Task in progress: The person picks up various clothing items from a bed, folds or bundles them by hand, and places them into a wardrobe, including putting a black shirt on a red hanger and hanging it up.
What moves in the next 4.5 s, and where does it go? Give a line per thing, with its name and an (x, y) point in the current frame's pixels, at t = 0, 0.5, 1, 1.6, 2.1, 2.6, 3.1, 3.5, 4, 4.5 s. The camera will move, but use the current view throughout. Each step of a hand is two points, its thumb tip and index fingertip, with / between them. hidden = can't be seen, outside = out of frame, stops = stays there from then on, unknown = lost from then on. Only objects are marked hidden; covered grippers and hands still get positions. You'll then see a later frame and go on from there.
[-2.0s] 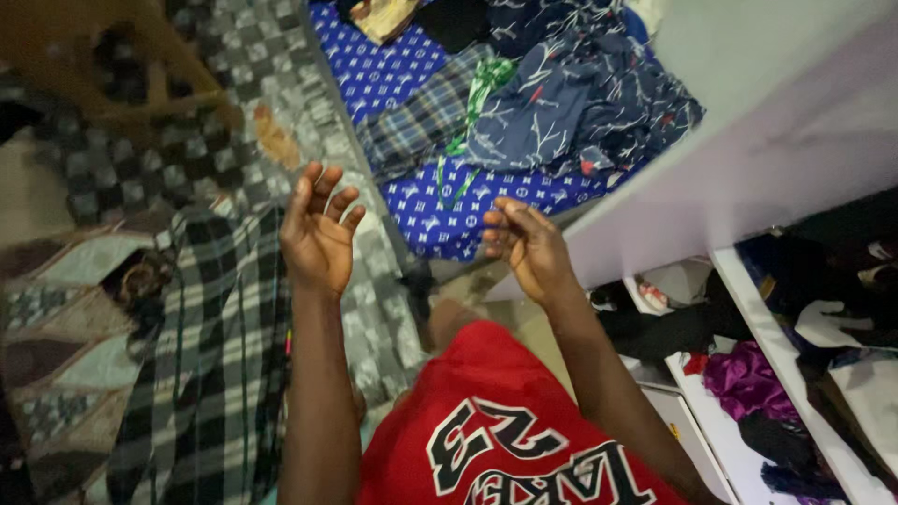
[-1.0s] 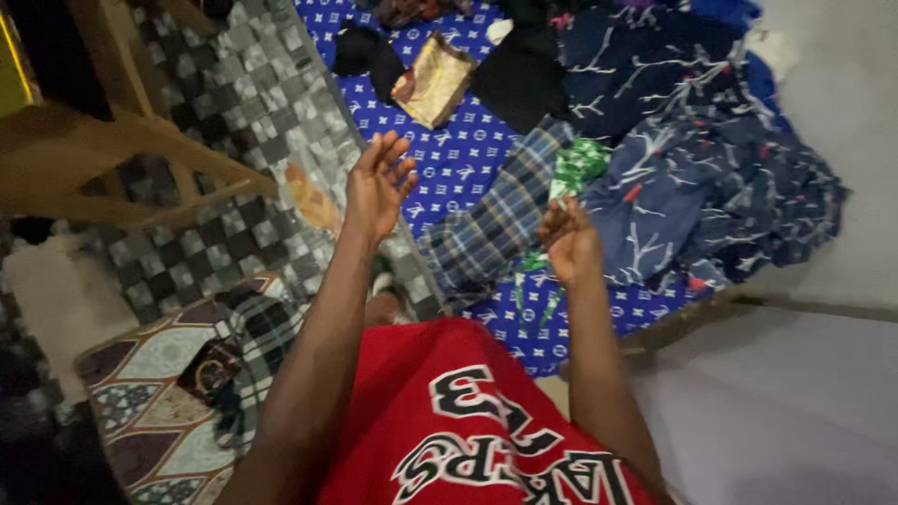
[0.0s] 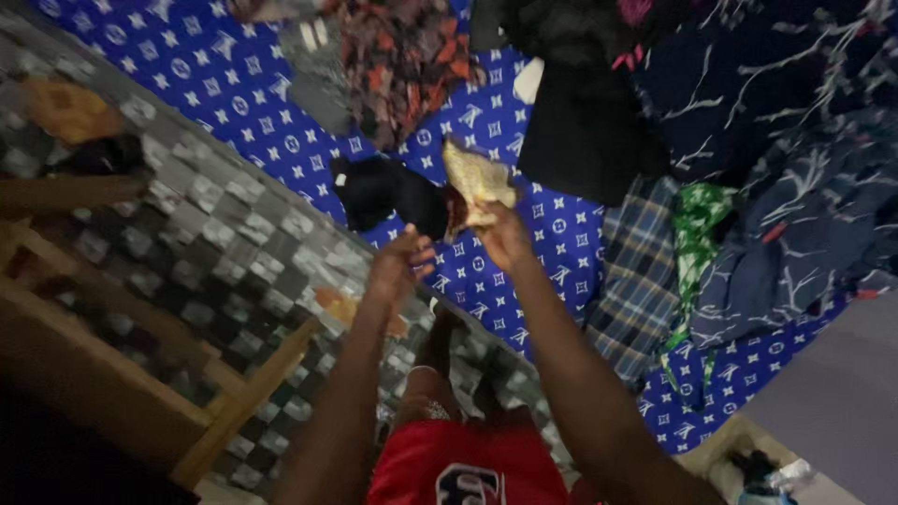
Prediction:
gold patterned cloth with red and green stripes: (476, 187) (480, 280) (552, 282) (486, 200) (516, 249) (579, 322) (670, 496) (742, 492) outside outside
dark floral cloth with red flowers: (393, 59) (393, 59) (393, 59) (382, 14) (411, 48) (506, 246) (551, 300) (610, 317) (640, 452) outside
left hand: (409, 233)/(424, 239) (443, 279)/(462, 277) (554, 295)/(561, 257) (381, 98)/(381, 99) (452, 187)/(471, 187) (487, 224)/(494, 237) (604, 357)/(700, 323) (676, 429)/(680, 431) (748, 472)/(731, 465) outside
right hand: (488, 208)/(481, 203) (550, 307)/(548, 266) (644, 301)/(556, 287) (481, 209)/(473, 187) (532, 251)/(511, 236) (524, 371)/(551, 316) (657, 489)/(701, 475) outside outside outside

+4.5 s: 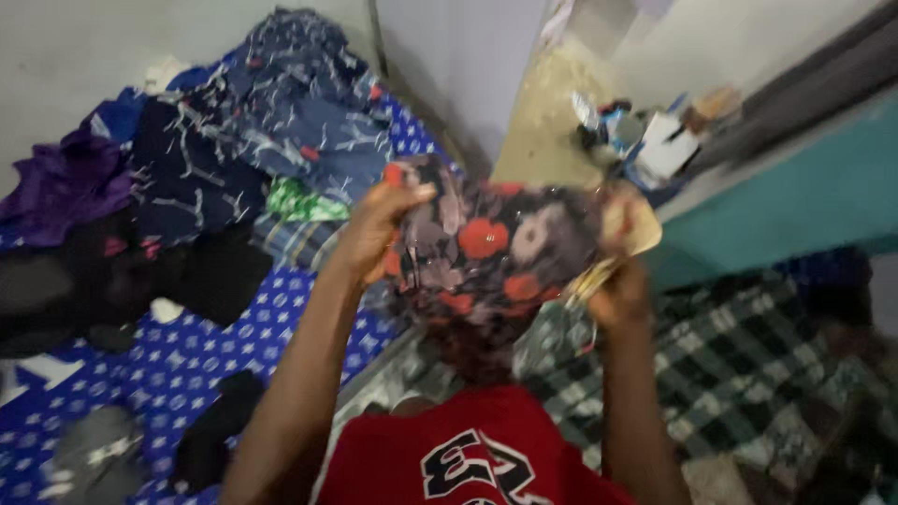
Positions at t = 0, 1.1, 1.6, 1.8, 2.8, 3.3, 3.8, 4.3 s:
gold patterned cloth with red and green stripes: (626, 231) outside outside outside outside outside outside outside
dark floral cloth with red flowers: (491, 252) outside outside outside outside outside outside outside
left hand: (428, 192)/(429, 173) outside outside outside outside outside outside outside/(643, 3)
right hand: (613, 235)/(630, 193) outside outside outside outside outside outside outside

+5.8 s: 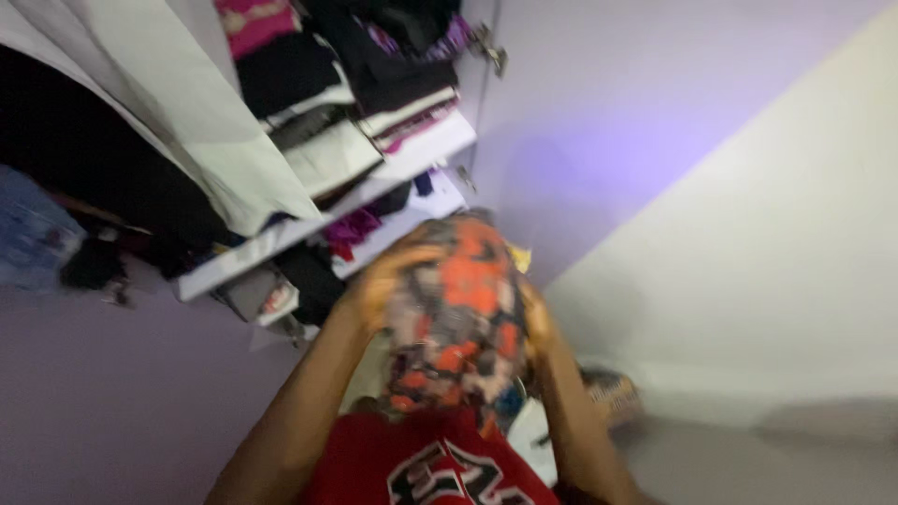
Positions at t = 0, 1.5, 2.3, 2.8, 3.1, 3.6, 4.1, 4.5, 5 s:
gold patterned cloth with red and green stripes: (519, 260) (446, 212) (342, 184) (345, 52) (339, 35) (338, 52) (316, 50) (316, 50) hidden
dark floral cloth with red flowers: (456, 311) (192, 102) (160, 89) (160, 89) (160, 89) (160, 89) (160, 89) (160, 89) hidden
left hand: (434, 249)/(453, 239) (252, 154)/(216, 128) (302, 164)/(319, 148) outside (344, 20)/outside (336, 20)/outside (239, 179)/(259, 187) (182, 436)/(207, 409) outside
right hand: (516, 269)/(480, 267) (433, 194)/(418, 187) (403, 220)/(398, 199) (424, 55)/(423, 16) (351, 59)/(358, 10) (363, 39)/(367, 17) (415, 215)/(408, 205) (383, 313)/(370, 299) outside

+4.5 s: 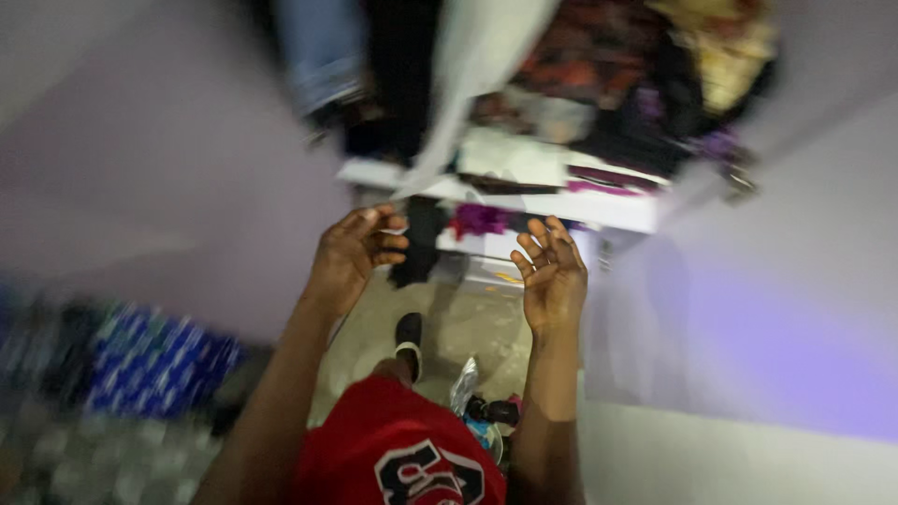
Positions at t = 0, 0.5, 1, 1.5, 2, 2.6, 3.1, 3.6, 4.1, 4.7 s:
left hand: (368, 211)/(389, 209) outside outside outside outside outside outside outside outside outside
right hand: (559, 234)/(552, 219) (287, 297)/(276, 283) outside outside outside outside outside outside outside outside

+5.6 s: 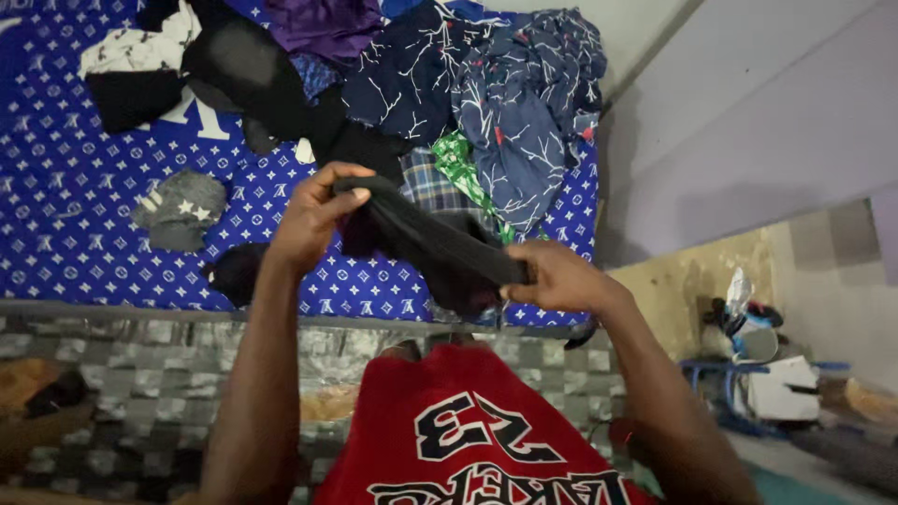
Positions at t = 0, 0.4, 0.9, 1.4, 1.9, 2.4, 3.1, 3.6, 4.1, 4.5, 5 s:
black shorts with pink stripes: (428, 245) (319, 232) (400, 259) (534, 281) (689, 307) outside outside outside outside outside outside
left hand: (365, 196)/(370, 178) (305, 215)/(312, 208) (367, 212)/(381, 208) (468, 234)/(491, 230) (622, 236)/(644, 229) (844, 262)/(848, 255) outside outside outside outside outside
right hand: (503, 297)/(501, 270) (502, 295)/(506, 286) (430, 305)/(441, 286) (621, 335)/(606, 307) (827, 362)/(838, 342) outside outside outside outside outside outside

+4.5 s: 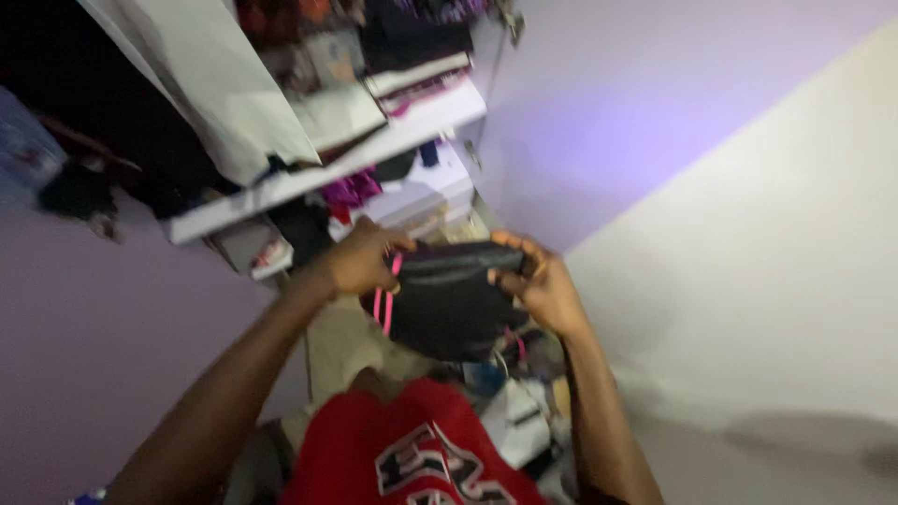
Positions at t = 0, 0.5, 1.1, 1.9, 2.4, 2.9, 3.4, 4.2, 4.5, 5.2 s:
black shorts with pink stripes: (452, 297) (413, 208) outside outside outside hidden hidden hidden hidden hidden
left hand: (401, 291)/(413, 246) (345, 189)/(348, 164) outside outside (213, 224)/(218, 210) outside outside unknown
right hand: (498, 282)/(497, 242) (482, 186)/(480, 175) outside outside (365, 183)/(356, 181) (103, 373)/(80, 384) outside outside outside outside

